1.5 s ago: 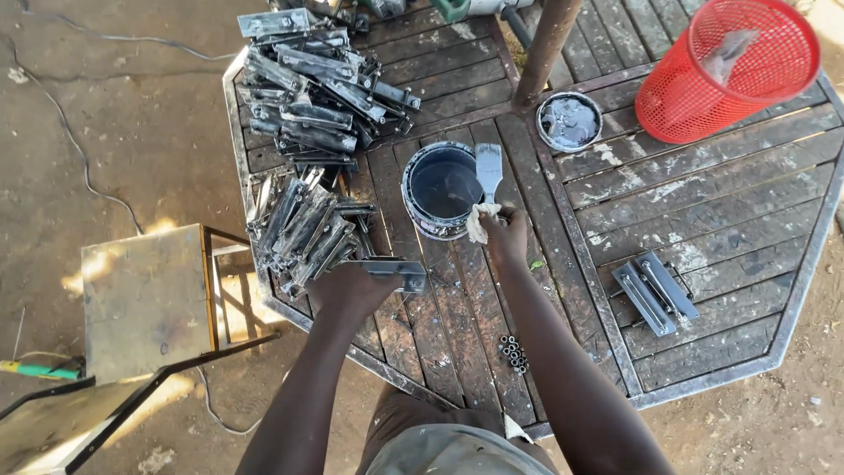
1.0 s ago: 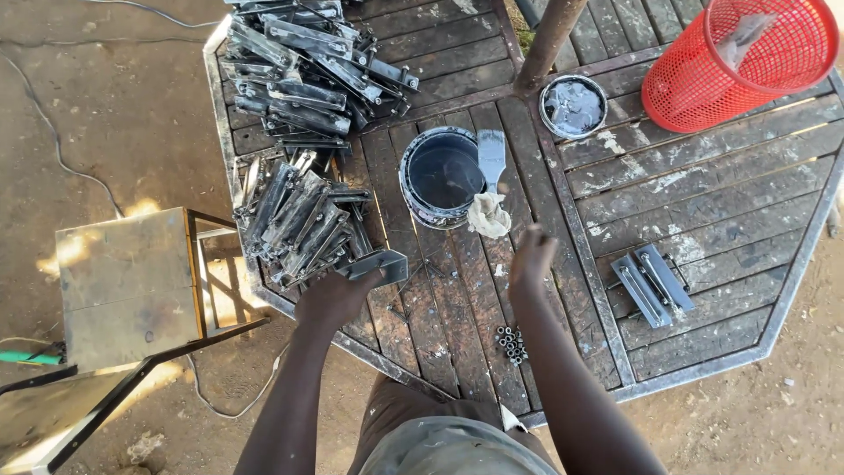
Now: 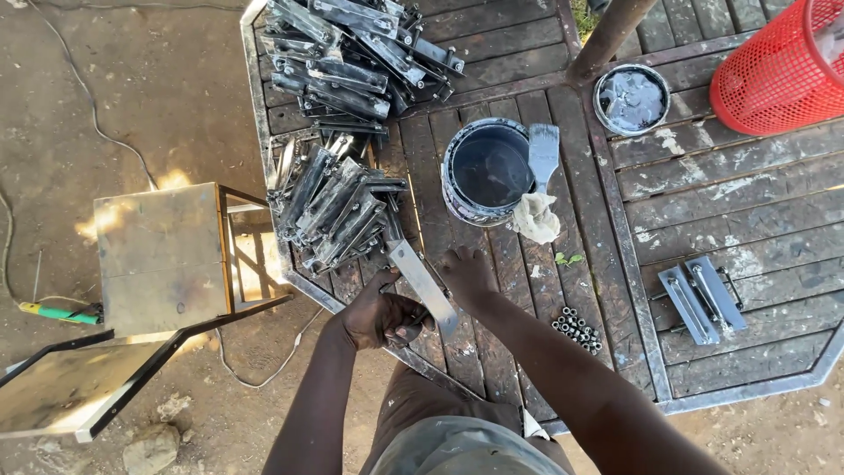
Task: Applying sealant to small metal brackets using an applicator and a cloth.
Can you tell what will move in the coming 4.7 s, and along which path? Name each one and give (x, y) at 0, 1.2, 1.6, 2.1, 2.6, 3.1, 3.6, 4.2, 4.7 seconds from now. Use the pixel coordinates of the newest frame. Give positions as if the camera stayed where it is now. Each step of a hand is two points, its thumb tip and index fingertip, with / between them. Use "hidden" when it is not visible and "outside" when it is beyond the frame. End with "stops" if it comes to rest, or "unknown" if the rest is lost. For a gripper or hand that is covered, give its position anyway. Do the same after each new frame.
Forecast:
grey painted metal bracket: (422, 285) (482, 316) (492, 311) (498, 318) (495, 318) (497, 319) (499, 314) (516, 334) (564, 337)
left hand: (399, 268)/(423, 319) (463, 291)/(494, 346) (469, 289)/(496, 343) (476, 287)/(500, 344) (479, 287)/(495, 343) (480, 293)/(493, 344) (488, 299)/(497, 349) (510, 319)/(508, 371) (558, 311)/(546, 368)
right hand: (457, 281)/(448, 275) (545, 344)/(535, 330) (546, 348)/(534, 337) (539, 351)/(531, 341) (528, 350)/(522, 338) (528, 350)/(523, 340) (517, 355)/(524, 331) (521, 363)/(529, 321) (561, 358)/(583, 316)

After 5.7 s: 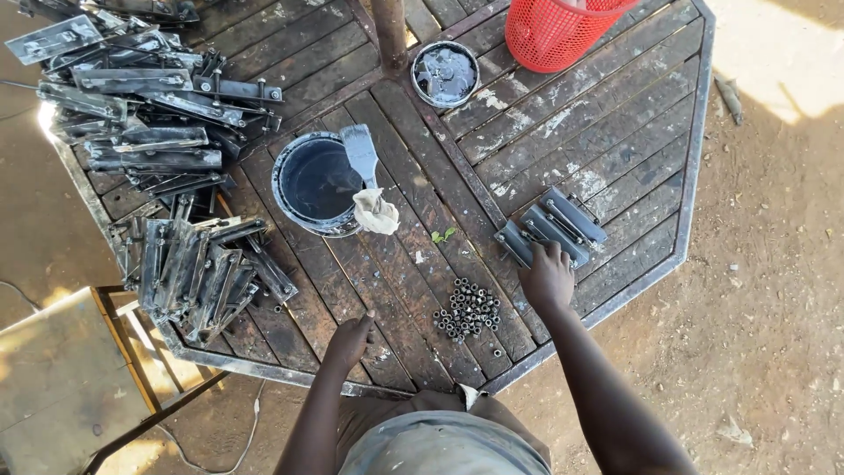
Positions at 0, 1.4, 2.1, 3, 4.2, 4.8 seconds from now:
metal angle bracket: hidden (156, 236) (261, 307) (316, 357) (329, 313) (327, 316)
left hand: (373, 312)/(373, 334) (203, 253)/(179, 258) (242, 303)/(260, 304) (299, 329)/(308, 348) (320, 314)/(331, 308) (318, 312)/(322, 317)
right hand: (522, 271)/(534, 248) (294, 315)/(293, 302) (275, 333)/(290, 331) (327, 349)/(324, 358) (329, 353)/(332, 337) (326, 335)/(327, 333)

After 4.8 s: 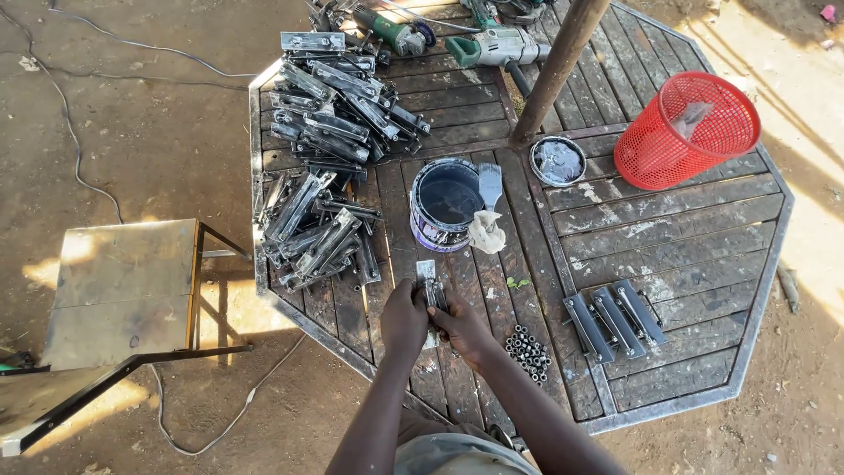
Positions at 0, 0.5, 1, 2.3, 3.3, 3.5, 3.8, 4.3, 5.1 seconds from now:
paintbrush with cloth-wrapped handle: (488, 210) (488, 210) (488, 210) (488, 210) (488, 210) (488, 210) (488, 210) (500, 191) (501, 231)
metal angle bracket: (430, 296) (440, 298) (442, 308) (444, 305) (443, 302) (451, 293) (431, 266) (398, 229) (419, 196)
left hand: (422, 290)/(421, 297) (433, 293)/(431, 307) (432, 301)/(429, 314) (435, 286)/(436, 297) (445, 310)/(445, 311) (444, 318)/(445, 318) (423, 287)/(421, 287) (384, 244)/(386, 241) (400, 215)/(408, 224)
right hand: (428, 308)/(428, 307) (438, 290)/(435, 299) (440, 294)/(436, 301) (462, 296)/(454, 294) (440, 280)/(456, 273) (459, 272)/(466, 272) (476, 240)/(483, 244) (538, 191)/(506, 212) (488, 232)/(497, 233)

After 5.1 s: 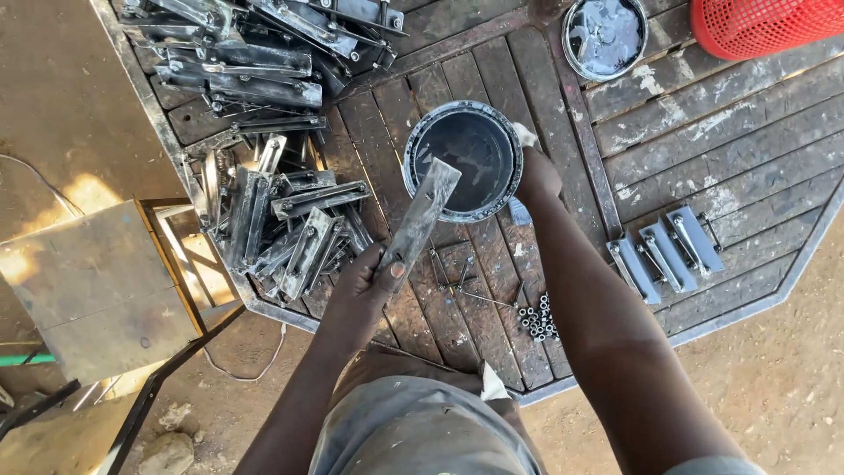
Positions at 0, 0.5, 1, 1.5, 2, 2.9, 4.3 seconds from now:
paintbrush with cloth-wrapped handle: (524, 165) (611, 139) (460, 145) (529, 187) (548, 247) (602, 279) (617, 306)
metal angle bracket: (421, 218) (409, 226) (375, 244) (396, 254) (405, 254) (437, 289) (451, 286)
left hand: (400, 262)/(413, 262) (387, 271)/(385, 244) (365, 291)/(350, 265) (367, 285)/(376, 288) (373, 293)/(383, 276) (395, 308)/(391, 329) (401, 303)/(418, 301)
right hand: (507, 171)/(518, 164) (592, 153)/(599, 127) (446, 160)/(471, 160) (517, 184)/(524, 181) (544, 247)/(547, 229) (556, 279)/(594, 255) (599, 294)/(599, 282)

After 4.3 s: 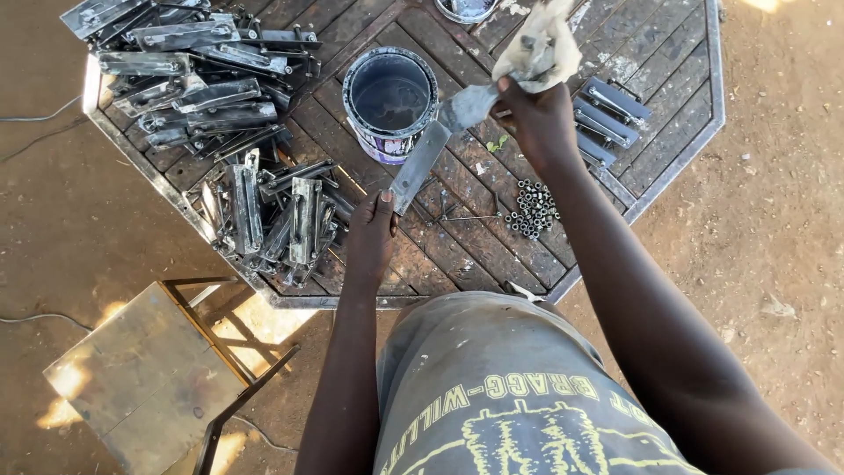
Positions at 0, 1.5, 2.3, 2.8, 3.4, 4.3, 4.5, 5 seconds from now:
paintbrush with cloth-wrapped handle: (514, 74) (574, 84) (507, 134) (531, 128) (518, 152) (531, 120) (518, 120) (495, 183)
metal angle bracket: (418, 168) (444, 170) (430, 154) (445, 162) (448, 163) (443, 145) (449, 145) (443, 149)
left hand: (384, 195)/(400, 197) (408, 199)/(400, 217) (408, 187)/(408, 201) (417, 189)/(419, 198) (418, 187)/(420, 196) (414, 172)/(417, 179) (416, 168)/(420, 172) (412, 176)/(421, 179)
right hand: (502, 77)/(505, 80) (552, 101)/(556, 85) (492, 165)/(498, 142) (512, 144)/(520, 122) (506, 168)/(511, 150) (524, 125)/(524, 113) (512, 133)/(515, 115) (516, 166)/(524, 152)

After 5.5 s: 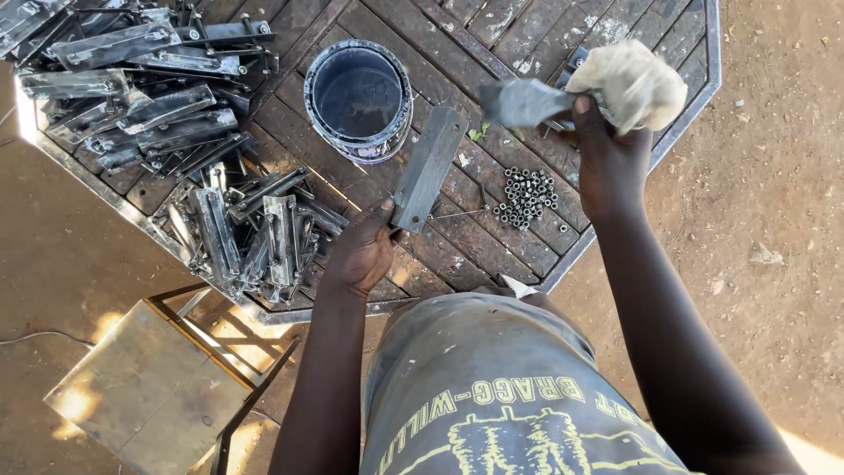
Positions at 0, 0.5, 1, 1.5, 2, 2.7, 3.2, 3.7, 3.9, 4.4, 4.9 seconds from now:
paintbrush with cloth-wrapped handle: (587, 95) (595, 71) (613, 74) (552, 151) (501, 102) (348, 47) (446, 59) (446, 123) (465, 108) (502, 82) (473, 111)
metal angle bracket: (429, 169) (451, 169) (431, 171) (376, 219) (384, 221) (384, 219) (382, 207) (389, 171) (390, 171) (392, 158) (409, 159)
left hand: (393, 201)/(399, 205) (405, 196)/(403, 207) (401, 196)/(408, 216) (359, 237)/(356, 243) (361, 237)/(360, 243) (367, 236)/(375, 242) (354, 230)/(370, 238) (358, 200)/(379, 205) (357, 201)/(378, 208) (360, 185)/(376, 195) (369, 186)/(388, 194)
right hand: (578, 98)/(589, 77) (582, 76)/(579, 74) (594, 84)/(606, 75) (549, 158)/(552, 149) (489, 110)/(494, 103) (344, 71)/(368, 75) (432, 67)/(439, 72) (438, 127)/(445, 122) (467, 114)/(473, 106) (486, 94)/(501, 85) (469, 127)/(470, 119)

